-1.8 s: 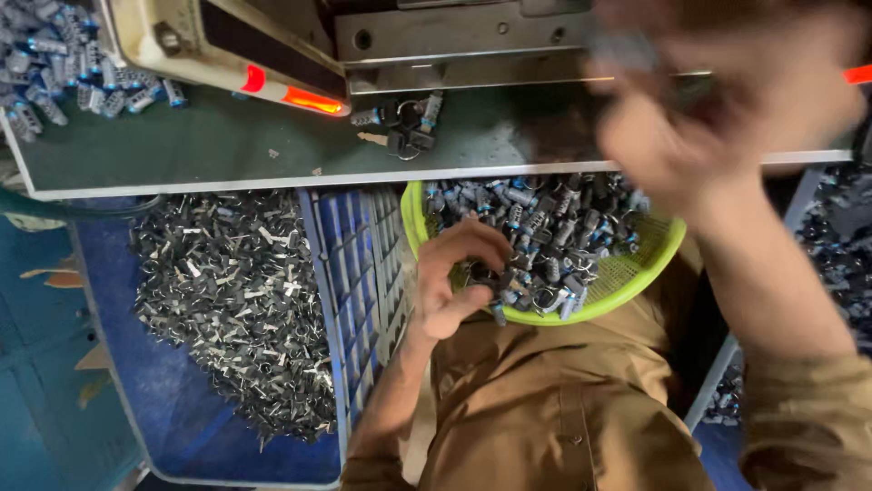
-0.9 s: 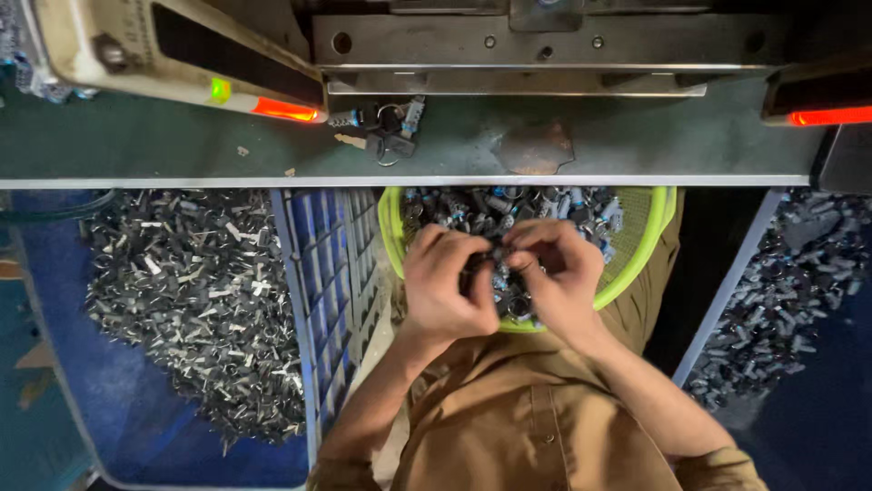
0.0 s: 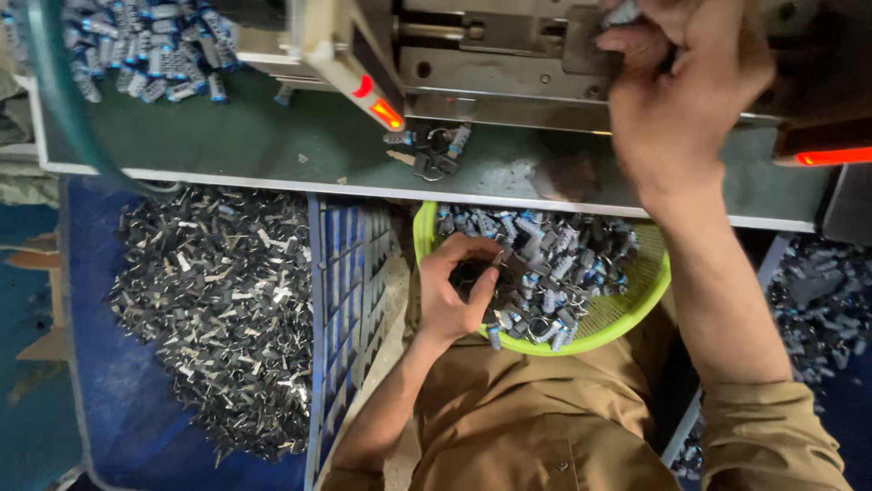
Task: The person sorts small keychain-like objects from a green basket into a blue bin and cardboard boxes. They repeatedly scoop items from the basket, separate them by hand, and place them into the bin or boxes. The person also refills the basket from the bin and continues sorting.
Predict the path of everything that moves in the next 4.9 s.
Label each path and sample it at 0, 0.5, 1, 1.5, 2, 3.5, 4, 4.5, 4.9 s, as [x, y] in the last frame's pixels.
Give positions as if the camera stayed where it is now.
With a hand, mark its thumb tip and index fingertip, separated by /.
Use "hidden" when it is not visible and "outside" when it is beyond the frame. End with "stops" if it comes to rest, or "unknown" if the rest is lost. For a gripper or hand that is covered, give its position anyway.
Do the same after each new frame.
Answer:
grey lock cylinder with blue cap: [621, 14] [594, 41] [596, 46] [596, 46] hidden hidden hidden hidden hidden
grey lock cylinder with blue cap: hidden hidden hidden [534, 269] [600, 42] hidden hidden hidden hidden
left hand: [493, 272]/[496, 253] [481, 273]/[490, 257] [488, 288]/[493, 270] [505, 284]/[500, 273] [495, 264]/[487, 256] unknown
right hand: [667, 77]/[666, 55] [630, 59]/[612, 57] [544, 280]/[533, 259] [557, 255]/[573, 253] [640, 50]/[631, 32] [475, 248]/[480, 240] [452, 38]/outside [450, 160]/[444, 108] [465, 288]/[462, 267]

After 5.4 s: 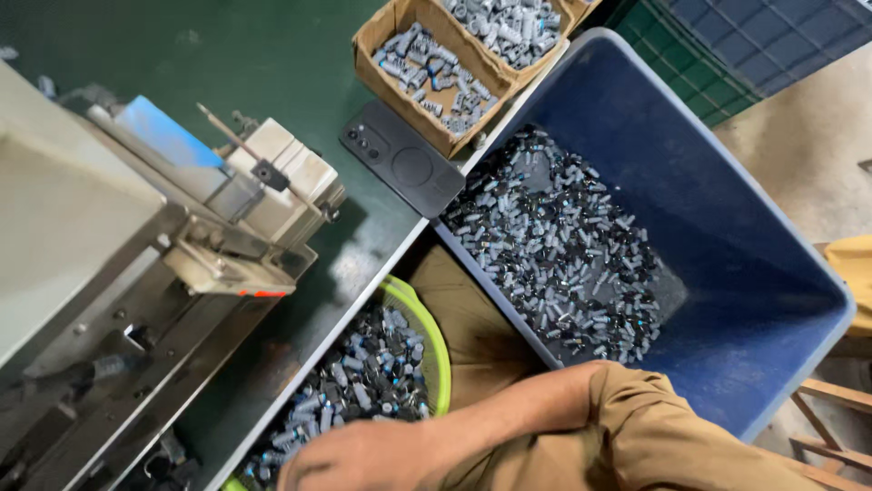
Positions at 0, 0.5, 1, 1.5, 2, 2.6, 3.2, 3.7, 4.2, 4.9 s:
bunch of black-headed keys: hidden [329, 465] [343, 467] [360, 455] [344, 490] outside outside outside hidden hidden
grey lock cylinder with blue cap: hidden hidden [372, 414] [382, 405] [385, 341] hidden hidden hidden hidden hidden
left hand: [288, 431]/[277, 437] [283, 437]/[271, 445] [367, 440]/[344, 446] [377, 429]/[356, 430] [356, 482]/[336, 470] [402, 445]/[370, 428] outside outside outside outside/[379, 485]
right hand: outside [349, 488]/[310, 452] [392, 412]/[363, 401] [396, 396]/[384, 383] [388, 320]/[394, 326] [232, 279]/[235, 293] outside/[361, 449] [402, 442]/[379, 449] [398, 423]/[372, 440] [408, 416]/[408, 393]

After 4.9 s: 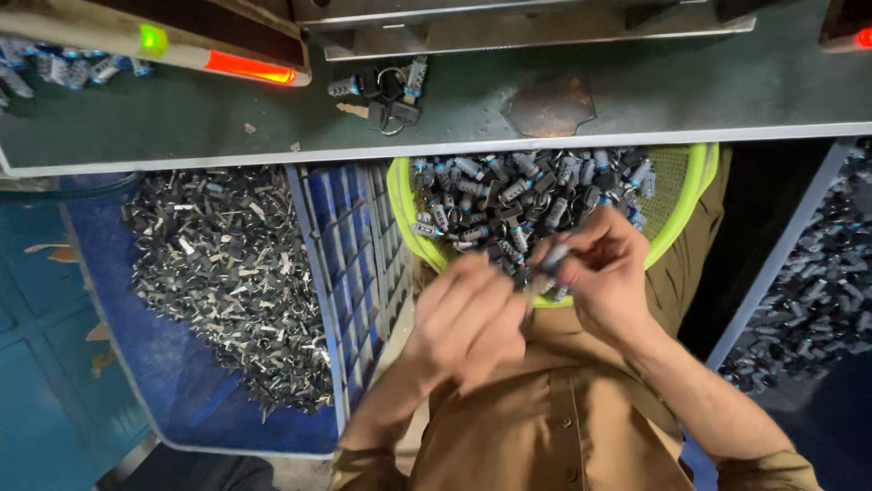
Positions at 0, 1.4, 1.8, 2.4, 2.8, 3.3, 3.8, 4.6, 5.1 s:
grey lock cylinder with blue cap: hidden hidden hidden [550, 205] outside hidden hidden hidden hidden
grey lock cylinder with blue cap: hidden hidden hidden hidden hidden hidden hidden [586, 244] [639, 50]
black-headed keys on a ring: hidden hidden hidden hidden hidden hidden hidden [523, 261] [465, 249]
right hand: [554, 261]/[570, 245] [445, 248]/[438, 207] [456, 239]/[453, 227] [547, 211]/[578, 194] outside [555, 208]/[547, 187] [564, 212]/[563, 180] [599, 230]/[617, 222] [646, 42]/[707, 33]

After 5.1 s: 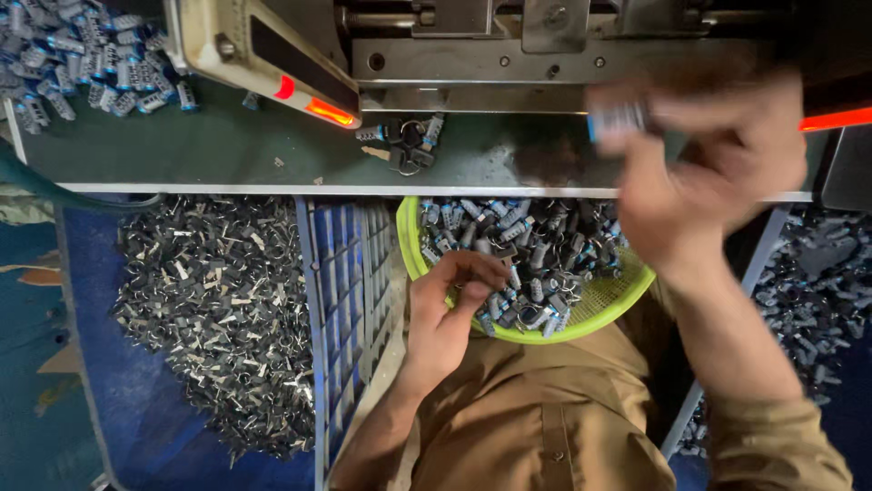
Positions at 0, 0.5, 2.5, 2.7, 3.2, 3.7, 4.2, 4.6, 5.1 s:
grey lock cylinder with blue cap: hidden hidden [504, 232] [497, 252] [563, 286] [569, 286] [568, 295] [615, 271] [617, 269]
black-headed keys on a ring: [463, 284] hidden hidden [491, 273] [530, 303] [530, 307] [521, 322] [501, 356] [496, 312]
left hand: [486, 286]/[492, 283] [454, 296]/[460, 299] [505, 241]/[500, 230] [505, 259]/[502, 245] [556, 289]/[555, 266] [563, 299]/[545, 290] [552, 303]/[543, 300] [537, 323]/[535, 326] [527, 303]/[515, 305]

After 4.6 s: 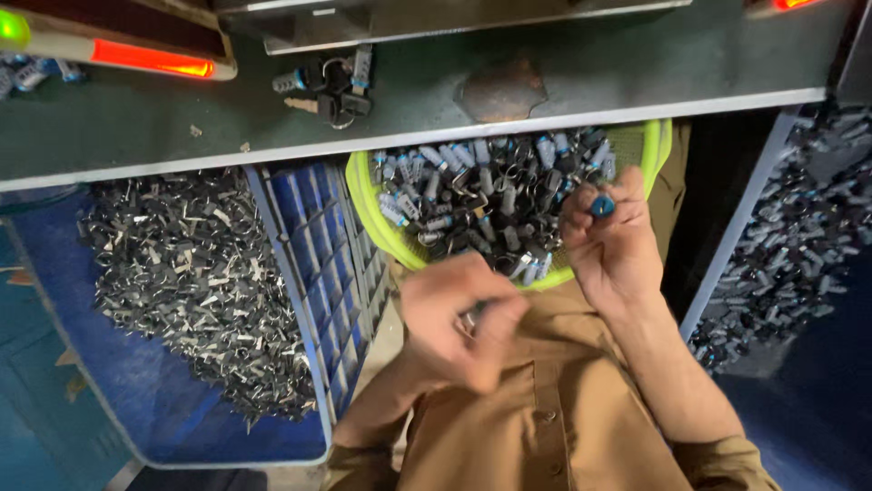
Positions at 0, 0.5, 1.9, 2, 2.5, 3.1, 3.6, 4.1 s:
grey lock cylinder with blue cap: hidden hidden hidden [546, 237] [519, 233] [533, 238] [497, 257] outside
black-headed keys on a ring: [473, 318] [469, 268] [483, 238] [495, 248] [469, 270] [127, 439] hidden hidden
left hand: [510, 277]/[508, 281] [503, 254]/[490, 257] [504, 241]/[509, 216] [520, 242]/[513, 224] [496, 247]/[493, 240] [474, 331]/[461, 283] [499, 262]/[497, 233] [408, 264]/[414, 221]
right hand: [597, 213]/[616, 196] [608, 209]/[633, 198] [533, 251]/[521, 237] [547, 239]/[552, 223] [542, 214]/[552, 224] [534, 251]/[525, 217] [507, 255]/[509, 244] [554, 20]/outside

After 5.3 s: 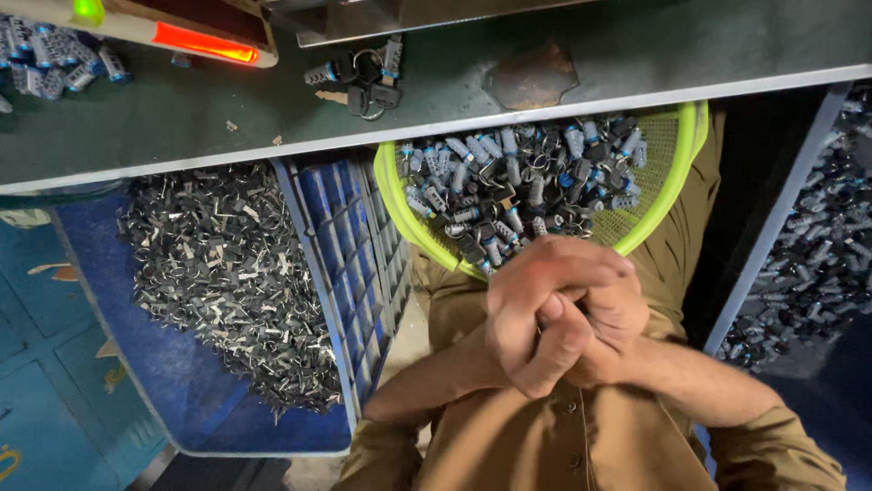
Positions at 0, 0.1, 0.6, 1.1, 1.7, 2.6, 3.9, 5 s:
grey lock cylinder with blue cap: hidden hidden hidden hidden hidden hidden [591, 225] [587, 176]
left hand: [574, 323]/[599, 270] [574, 332]/[577, 261] [460, 313]/[466, 225] [452, 302]/[469, 247] [392, 243]/[432, 247] [462, 199]/[491, 246] [549, 254]/[541, 207] [482, 236]/[484, 226]
right hand: [548, 303]/[537, 300] [550, 297]/[546, 308] [602, 230]/[592, 263] [687, 174]/[655, 227] [712, 159]/[682, 209] [756, 164]/[723, 220] [603, 230]/[618, 224] [583, 174]/[620, 154]

